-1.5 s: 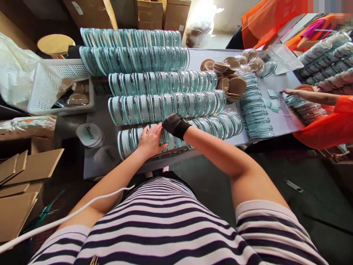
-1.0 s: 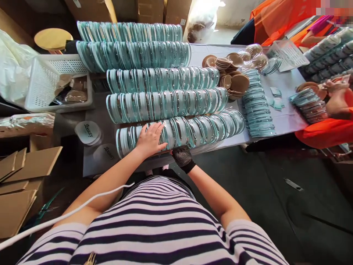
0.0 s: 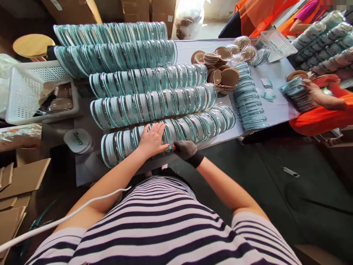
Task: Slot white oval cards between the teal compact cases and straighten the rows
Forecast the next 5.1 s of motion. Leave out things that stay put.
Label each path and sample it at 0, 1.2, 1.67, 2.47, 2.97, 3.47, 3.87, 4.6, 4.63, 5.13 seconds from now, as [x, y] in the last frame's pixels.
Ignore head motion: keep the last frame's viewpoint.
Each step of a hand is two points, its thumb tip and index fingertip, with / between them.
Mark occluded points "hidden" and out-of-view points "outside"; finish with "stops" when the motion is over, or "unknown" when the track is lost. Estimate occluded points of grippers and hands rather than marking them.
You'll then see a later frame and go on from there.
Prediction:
left hand: [168, 144]/[165, 125] [185, 137]/[178, 122] [184, 137]/[180, 125] [193, 136]/[188, 121] [191, 136]/[188, 120] [206, 133]/[201, 117] [206, 133]/[201, 118] [216, 130]/[212, 115] stops
right hand: [173, 145]/[174, 145] [176, 116]/[180, 116] [187, 146]/[187, 147] [189, 119]/[186, 116] [197, 148]/[193, 146] unknown

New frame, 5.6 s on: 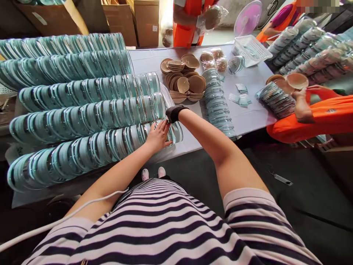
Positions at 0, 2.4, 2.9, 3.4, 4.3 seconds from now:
stack of white oval cards: hidden [51, 174] [55, 186] [4, 191] [80, 142]
left hand: [172, 140]/[170, 123] [41, 172]/[40, 166] [48, 188]/[41, 187] outside/[11, 199] [83, 153]/[93, 147]

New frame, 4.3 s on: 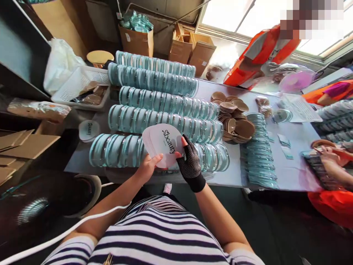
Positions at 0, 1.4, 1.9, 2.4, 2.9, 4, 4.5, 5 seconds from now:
stack of white oval cards: [163, 144] [221, 137] [220, 137] [224, 141] [206, 133] [205, 135] [208, 139] [191, 131]
white oval card: hidden hidden hidden hidden [236, 168] [210, 162] hidden hidden
left hand: [163, 155]/[165, 151] [220, 145]/[220, 137] [221, 145]/[221, 138] [225, 150]/[223, 144] [209, 142]/[206, 135] [206, 142]/[205, 136] [209, 147]/[207, 141] [195, 139]/[193, 132]
right hand: [177, 150]/[182, 135] [228, 169]/[228, 170] [221, 165]/[214, 164] [240, 152]/[240, 146] [245, 179]/[238, 178] [208, 169]/[205, 171] [224, 149]/[226, 142] [223, 183]/[219, 181]

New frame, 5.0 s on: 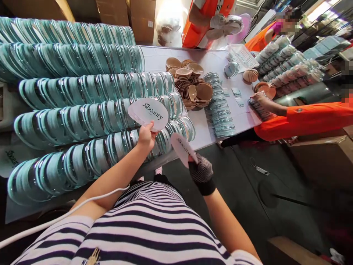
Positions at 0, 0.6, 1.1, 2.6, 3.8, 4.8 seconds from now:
stack of white oval cards: [148, 114] [149, 115] [150, 116] [133, 119] [129, 128] [116, 121]
white oval card: [184, 149] [170, 140] hidden hidden hidden hidden
white oval card: hidden hidden hidden hidden [123, 133] [145, 144]
left hand: [155, 121]/[152, 114] [153, 122]/[151, 115] [156, 124]/[153, 117] [135, 126]/[133, 118] [131, 140]/[135, 137] [118, 127]/[117, 119]
right hand: [191, 153]/[190, 151] [172, 147]/[172, 147] [176, 122]/[176, 114] [161, 147]/[162, 148] [140, 142]/[140, 131] [147, 152]/[149, 151]

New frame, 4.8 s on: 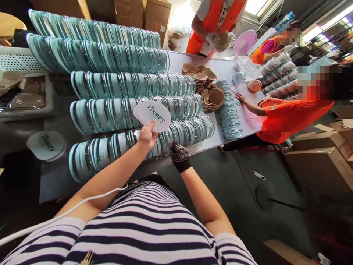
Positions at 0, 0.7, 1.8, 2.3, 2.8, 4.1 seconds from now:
stack of white oval cards: [152, 116] [152, 123] [137, 116] [137, 117] [137, 117] [113, 118]
left hand: [154, 121]/[152, 114] [159, 130]/[159, 126] [141, 121]/[138, 115] [141, 121]/[138, 115] [140, 120]/[138, 115] [122, 125]/[123, 124]
right hand: [173, 146]/[173, 146] [165, 128]/[166, 117] [164, 147]/[164, 148] [163, 145]/[163, 147] [154, 149]/[151, 151] [157, 172]/[158, 169]

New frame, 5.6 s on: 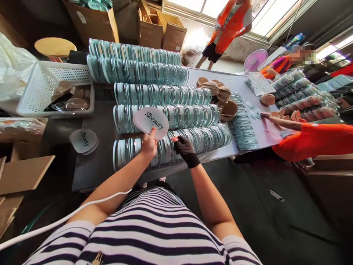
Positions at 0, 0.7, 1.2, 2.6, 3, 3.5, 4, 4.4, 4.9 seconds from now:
stack of white oval cards: [151, 122] [134, 122] [136, 123] [139, 133] [119, 124] [115, 127] [110, 129] [125, 134] [152, 150]
stack of white oval cards: [84, 141] [84, 141] [84, 141] [84, 141] [84, 141] [84, 141] [84, 141] [84, 141] [88, 133]
white oval card: hidden [176, 162] [157, 155] hidden hidden hidden hidden hidden hidden
white oval card: hidden hidden hidden [160, 132] [145, 166] [143, 159] [137, 160] hidden hidden
left hand: [155, 127]/[153, 123] [137, 126]/[137, 123] [138, 128]/[138, 123] [144, 137]/[145, 136] [120, 129]/[121, 124] [114, 129]/[116, 125] [109, 131]/[115, 128] [132, 139]/[132, 136] [84, 135]/[75, 134]
right hand: [172, 139]/[171, 139] [184, 164]/[183, 158] [158, 160]/[161, 157] [166, 145]/[165, 139] [146, 177]/[147, 164] [145, 162]/[147, 161] [140, 165]/[139, 169] [136, 148]/[140, 130] [159, 156]/[162, 151]

